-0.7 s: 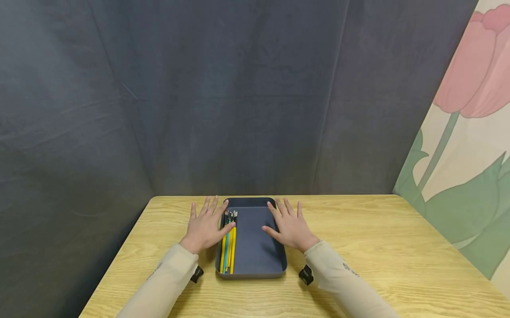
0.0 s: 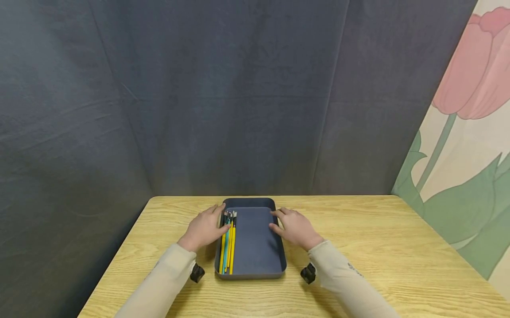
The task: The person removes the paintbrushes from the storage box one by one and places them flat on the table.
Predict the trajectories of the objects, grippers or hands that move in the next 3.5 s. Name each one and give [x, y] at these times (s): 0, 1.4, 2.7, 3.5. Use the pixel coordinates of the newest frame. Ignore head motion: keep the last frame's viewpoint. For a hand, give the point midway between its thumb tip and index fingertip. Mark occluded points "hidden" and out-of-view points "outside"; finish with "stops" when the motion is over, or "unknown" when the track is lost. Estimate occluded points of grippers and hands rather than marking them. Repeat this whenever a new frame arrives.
left hand: [234, 214] [228, 229] stops
right hand: [276, 219] [280, 220] [262, 210] [251, 210]

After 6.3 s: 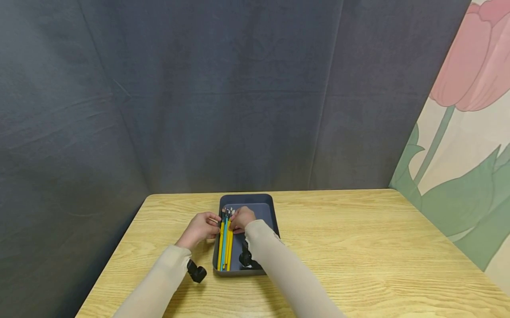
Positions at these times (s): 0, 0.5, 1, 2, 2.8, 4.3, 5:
thick yellow paintbrush: [231, 238] [231, 238] [232, 238] [241, 222] [271, 210] [289, 235] [288, 234]
right hand: [235, 226] [235, 225] [235, 223] [245, 201] [275, 190] [291, 216] [290, 218]

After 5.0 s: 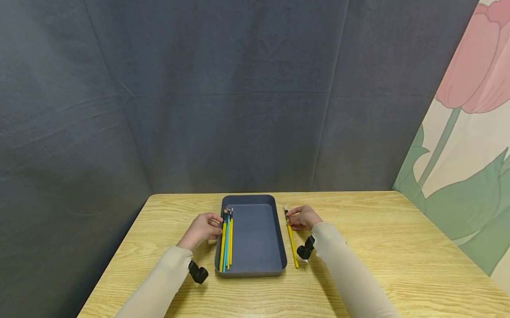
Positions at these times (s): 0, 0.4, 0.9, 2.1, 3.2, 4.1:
right hand: [292, 220] [292, 221] [291, 222] [292, 220] [265, 206] [238, 219]

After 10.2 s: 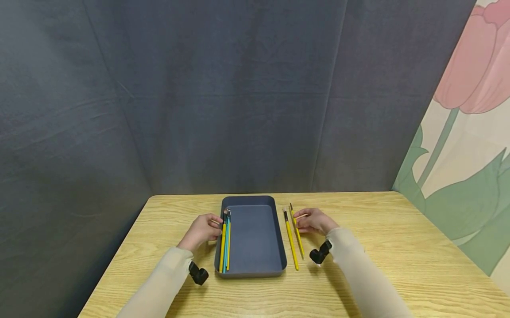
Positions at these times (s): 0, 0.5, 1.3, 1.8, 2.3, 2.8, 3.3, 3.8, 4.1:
thin yellow paintbrush: [296, 230] [295, 233] [295, 234] [294, 234] [294, 236] [293, 241] stops
right hand: [301, 222] [299, 226] [298, 228] [298, 228] [297, 228] [300, 224] [292, 211] [268, 204] [252, 205]

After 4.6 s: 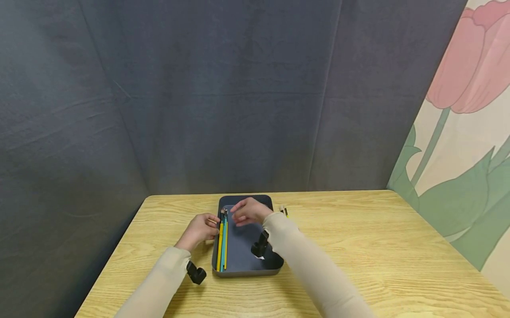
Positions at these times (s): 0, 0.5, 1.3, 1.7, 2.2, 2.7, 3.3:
right hand: [238, 215] [232, 224] stops

